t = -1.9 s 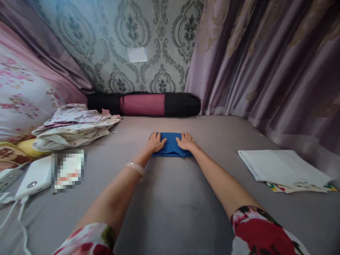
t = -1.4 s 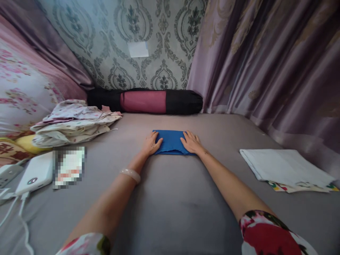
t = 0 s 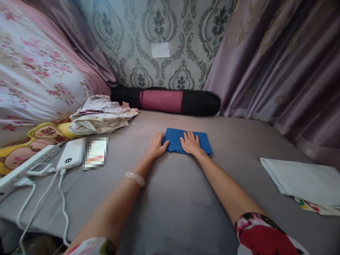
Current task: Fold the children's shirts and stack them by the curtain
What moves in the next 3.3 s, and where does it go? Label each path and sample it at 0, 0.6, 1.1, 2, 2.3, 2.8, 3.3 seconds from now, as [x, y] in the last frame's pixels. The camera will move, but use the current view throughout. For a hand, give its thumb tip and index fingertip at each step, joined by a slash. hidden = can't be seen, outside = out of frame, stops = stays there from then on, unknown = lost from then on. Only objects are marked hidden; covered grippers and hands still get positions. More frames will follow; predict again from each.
left hand: [168, 141]/[166, 134] [157, 139]/[160, 132] [158, 136]/[159, 132] [163, 136]/[164, 133] [172, 143]/[173, 137] [174, 146]/[173, 138] unknown
right hand: [181, 138]/[185, 133] [173, 133]/[177, 129] [171, 134]/[176, 129] [167, 133]/[170, 128] [175, 135]/[178, 130] [180, 135]/[182, 130] [186, 138]/[189, 133]

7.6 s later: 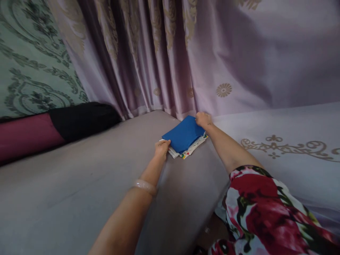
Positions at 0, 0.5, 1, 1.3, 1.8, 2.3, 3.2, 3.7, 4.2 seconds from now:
left hand: [170, 140]/[171, 144] [179, 143]/[177, 148] [175, 147]/[173, 152] [144, 151]/[144, 153] [101, 165]/[99, 161] [101, 165]/[99, 161] [101, 164]/[97, 162] [89, 166]/[93, 163] outside

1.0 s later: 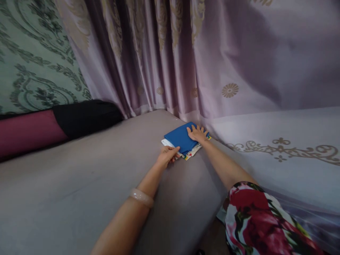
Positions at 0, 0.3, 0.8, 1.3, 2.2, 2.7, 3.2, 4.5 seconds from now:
left hand: [178, 147]/[176, 152] [146, 150]/[146, 153] [104, 163]/[101, 159] [103, 163]/[101, 159] [103, 162]/[100, 160] [92, 164]/[96, 161] outside unknown
right hand: [188, 127]/[192, 125] [187, 127]/[192, 125] [171, 136]/[172, 131] [169, 139]/[169, 133] unknown

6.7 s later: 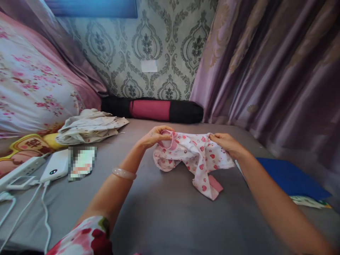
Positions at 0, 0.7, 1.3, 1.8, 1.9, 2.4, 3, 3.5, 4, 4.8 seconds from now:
pink patterned long-sleeved child's shirt: [193, 152] [186, 155] [195, 154] [193, 160] [193, 160] [193, 156] [178, 149] [166, 151] [167, 137] [172, 119]
left hand: [172, 138]/[173, 132] [177, 140]/[177, 137] [189, 137]/[186, 143] [191, 137]/[190, 147] [188, 136]/[190, 148] [177, 152]/[174, 156] [155, 124]/[154, 127] [151, 129]/[148, 132] [144, 101]/[143, 101] [154, 88]/[150, 90]
right hand: [206, 135]/[210, 141] [196, 158]/[192, 151] [210, 148]/[207, 142] [190, 142]/[187, 142] [190, 142]/[189, 143] [193, 134]/[194, 137] [190, 135]/[187, 136] [191, 134]/[192, 138] [198, 111]/[196, 114] [203, 96]/[202, 99]

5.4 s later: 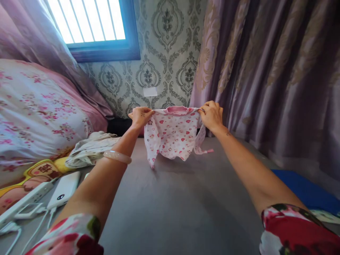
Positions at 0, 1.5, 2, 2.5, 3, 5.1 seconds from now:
pink patterned long-sleeved child's shirt: [174, 134] [168, 159] [178, 179] [178, 179] [174, 175] [170, 168]
left hand: [154, 111]/[152, 113] [124, 116]/[125, 118] [153, 147]/[154, 148] [156, 148]/[156, 149] [156, 146]/[156, 147] [153, 166]/[154, 165]
right hand: [199, 108]/[199, 111] [206, 118]/[204, 120] [190, 146]/[191, 148] [190, 147]/[190, 147] [185, 147]/[186, 148] [225, 150]/[226, 150]

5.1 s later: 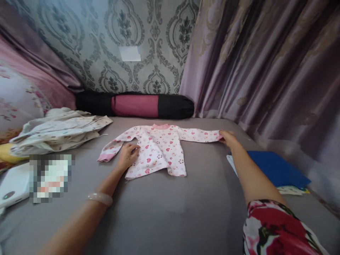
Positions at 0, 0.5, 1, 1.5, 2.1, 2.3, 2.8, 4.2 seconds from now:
left hand: [138, 149]/[140, 148] [138, 149]/[141, 148] [138, 148]/[140, 147] [110, 151]/[103, 153] [98, 149]/[105, 146] [99, 155]/[104, 155] [101, 151]/[94, 152] [113, 141]/[112, 143]

